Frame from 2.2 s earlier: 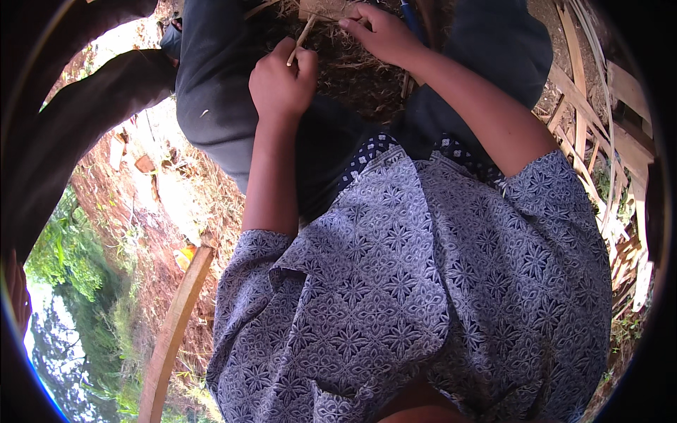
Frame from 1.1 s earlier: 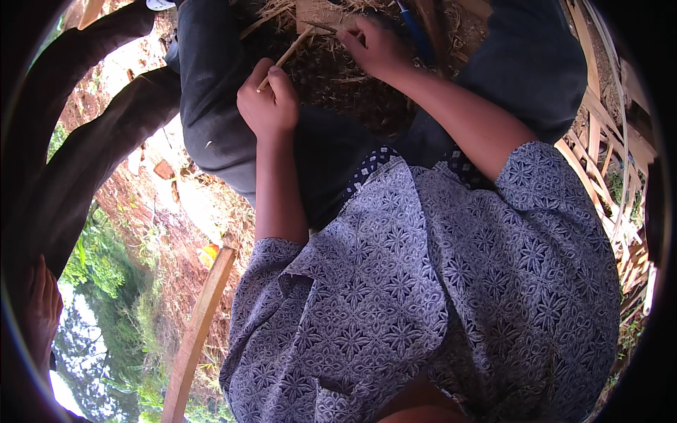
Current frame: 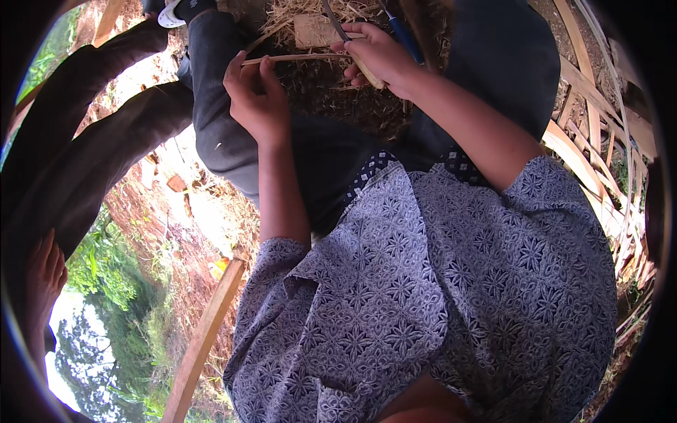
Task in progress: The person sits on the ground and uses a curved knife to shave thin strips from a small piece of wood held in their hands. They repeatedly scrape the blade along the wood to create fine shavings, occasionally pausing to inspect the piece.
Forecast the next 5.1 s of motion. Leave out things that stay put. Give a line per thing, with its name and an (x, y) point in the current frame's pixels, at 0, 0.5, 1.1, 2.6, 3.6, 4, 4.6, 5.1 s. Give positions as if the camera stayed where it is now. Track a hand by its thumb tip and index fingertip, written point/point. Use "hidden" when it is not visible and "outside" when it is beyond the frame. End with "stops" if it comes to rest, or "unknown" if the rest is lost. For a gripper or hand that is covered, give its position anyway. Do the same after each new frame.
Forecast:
thin wooden strip: (294, 57) (289, 36) (272, 48) (279, 52) (280, 52) (286, 48) (280, 55) (279, 54)
curved knife with wooden handle: (348, 44) (330, 46) (303, 61) (313, 60) (318, 58) (324, 55) (315, 63) (312, 64)
left hand: (266, 61)/(245, 54) (265, 40)/(245, 26) (246, 56)/(241, 44) (255, 64)/(248, 62) (252, 61)/(245, 60) (258, 57)/(252, 57) stops
right hand: (347, 45)/(342, 31) (332, 55)/(327, 36) (301, 69)/(302, 58) (310, 62)/(312, 58) (309, 62)/(313, 58) (319, 57)/(324, 51) (309, 66)/(314, 63) (313, 67)/(318, 65)

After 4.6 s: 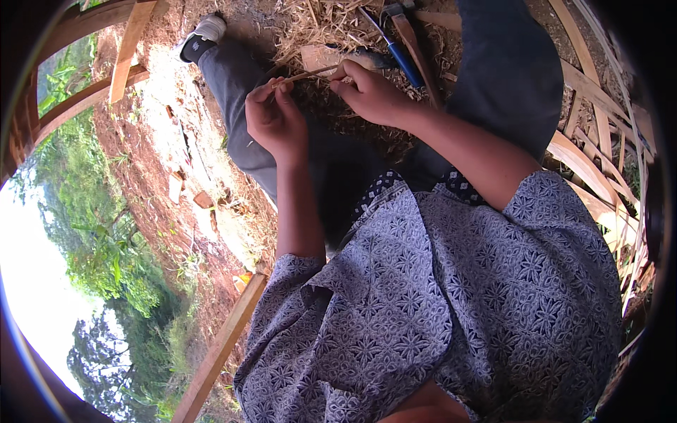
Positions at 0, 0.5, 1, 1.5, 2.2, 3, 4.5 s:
thin wooden strip: (303, 76) (301, 75) (302, 73) (302, 71) (303, 74) (304, 86) (249, 72)
curved knife with wooden handle: (337, 82) (335, 83) (339, 81) (354, 75) (351, 79) (348, 64) (361, 17)
left hand: (280, 84)/(274, 82) (281, 82)/(275, 80) (281, 84)/(275, 84) (280, 82)/(273, 82) (282, 84)/(274, 83) (285, 98)/(277, 95) (198, 144)/(205, 138)
right hand: (332, 86)/(337, 82) (336, 86)/(342, 83) (342, 85)/(347, 82) (349, 76)/(354, 70) (353, 82)/(358, 77) (336, 77)/(341, 71) (327, 18)/(320, 12)

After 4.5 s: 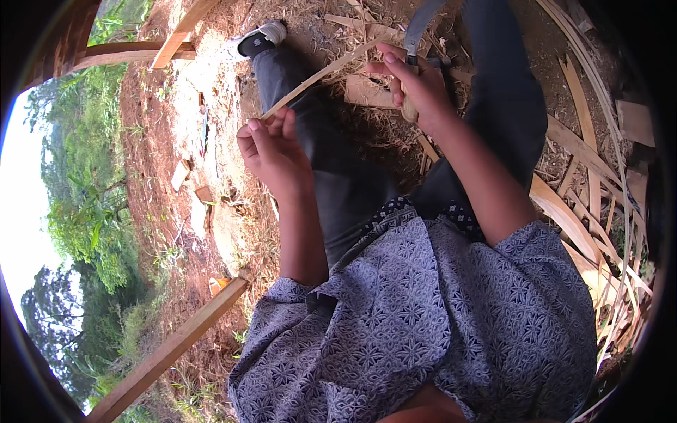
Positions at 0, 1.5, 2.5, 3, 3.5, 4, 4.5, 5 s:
thin wooden strip: (313, 79) (315, 113) (339, 59) (341, 62) (388, 108) (399, 115) (371, 89) (372, 91)
curved knife with wooden handle: (411, 63) (455, 26) (491, 28) (468, 29) (465, 71) (431, 75) (413, 82) (392, 95)
left hand: (249, 124)/(255, 121) (257, 195)/(241, 201) unknown
right hand: (387, 57)/(379, 51) (412, 31)/(413, 34) (450, 4)/(431, 7) (430, 10)/(417, 9) (436, 65)/(427, 64) (411, 80)/(410, 82) (408, 83)/(400, 64) (388, 95)/(384, 89)

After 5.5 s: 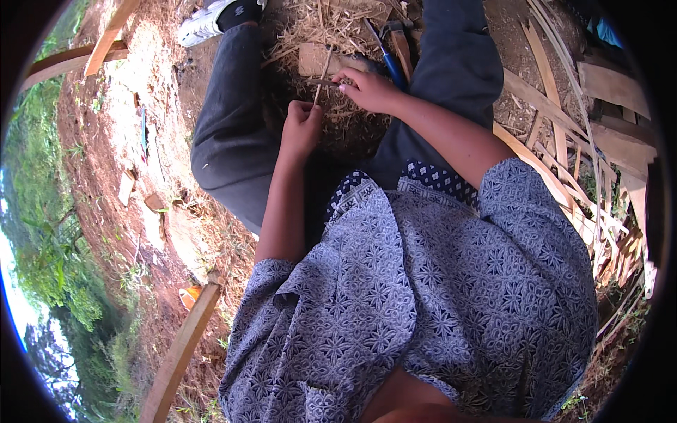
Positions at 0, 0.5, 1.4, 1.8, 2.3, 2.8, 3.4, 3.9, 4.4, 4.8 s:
thin wooden strip: (320, 82) (302, 73) (291, 74) (288, 74) (302, 76) (305, 83) (321, 99) (313, 107) (311, 113) (304, 109)
curved knife with wooden handle: (345, 87) (347, 71) (348, 76) (348, 75) (341, 75) (318, 97) (337, 104) (332, 116) (335, 119) (324, 120)
left hand: (316, 107)/(312, 109) (287, 86)/(286, 81) (269, 87)/(265, 80) (265, 87)/(263, 83) (278, 86)/(278, 87) (292, 99)/(289, 98) (311, 130)/(315, 124) (302, 127)/(301, 117) (300, 124)/(293, 129) (289, 122)/(284, 128)
right hand: (342, 86)/(336, 78) (344, 72)/(340, 66) (344, 75)/(342, 70) (345, 77)/(341, 72) (338, 75)/(334, 71) (314, 95)/(322, 96) (330, 105)/(337, 103) (328, 120)/(334, 120) (329, 123)/(335, 125) (323, 123)/(331, 122)

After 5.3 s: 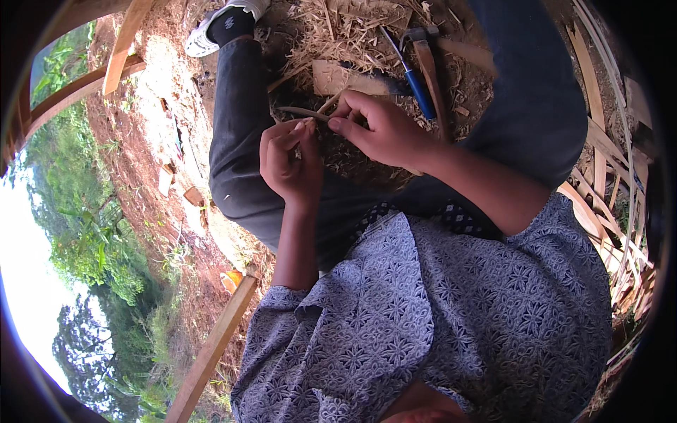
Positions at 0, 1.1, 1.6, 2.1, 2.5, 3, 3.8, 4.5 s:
thin wooden strip: (320, 111) (316, 118) (313, 122) (309, 121) (309, 118) (316, 125) stops
curved knife with wooden handle: (335, 122) (340, 124) (370, 114) (340, 130) (369, 115) (335, 135) (338, 132) (342, 131)
left hand: (304, 126)/(302, 128) (306, 127)/(301, 131) (292, 138)/(292, 138) (284, 141)/(283, 138) (283, 139)/(281, 137) (300, 138)/(296, 143) (294, 140)/(291, 143) (297, 143)/(295, 145)
right hand: (332, 125)/(337, 120) (336, 128)/(343, 127) (363, 116)/(371, 114) (333, 136)/(341, 132) (363, 120)/(369, 118) (330, 139)/(338, 136) (336, 136)/(345, 134) (338, 136)/(348, 134)

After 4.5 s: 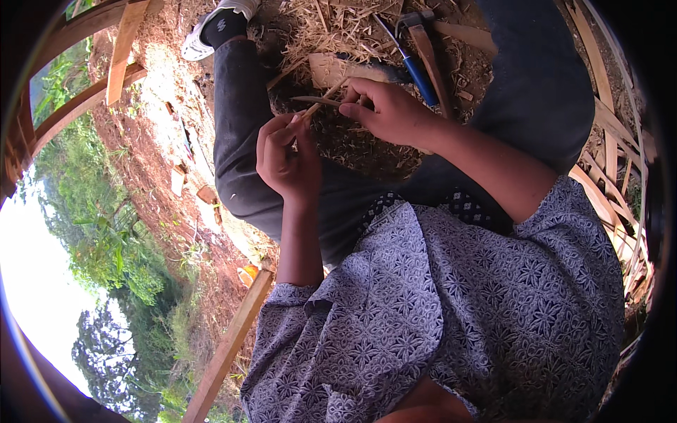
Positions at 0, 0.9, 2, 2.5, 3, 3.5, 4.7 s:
thin wooden strip: (317, 105) (320, 99) (319, 102) (319, 101) (326, 97) (328, 100) (331, 94)
curved knife with wooden handle: (347, 107) (365, 89) (361, 101) (341, 107) (364, 92) (382, 96) (354, 102)
left hand: (301, 120)/(299, 121) (302, 113)/(299, 109) (306, 112)/(304, 107) (305, 111)/(301, 109) (306, 111)/(304, 110) (316, 110)/(311, 112) (314, 109)/(309, 100)
right hand: (342, 112)/(353, 110) (362, 93)/(369, 92) (357, 104)/(366, 102) (337, 111)/(344, 111) (359, 94)/(365, 95) (377, 98)/(386, 99) (351, 107)/(359, 109)

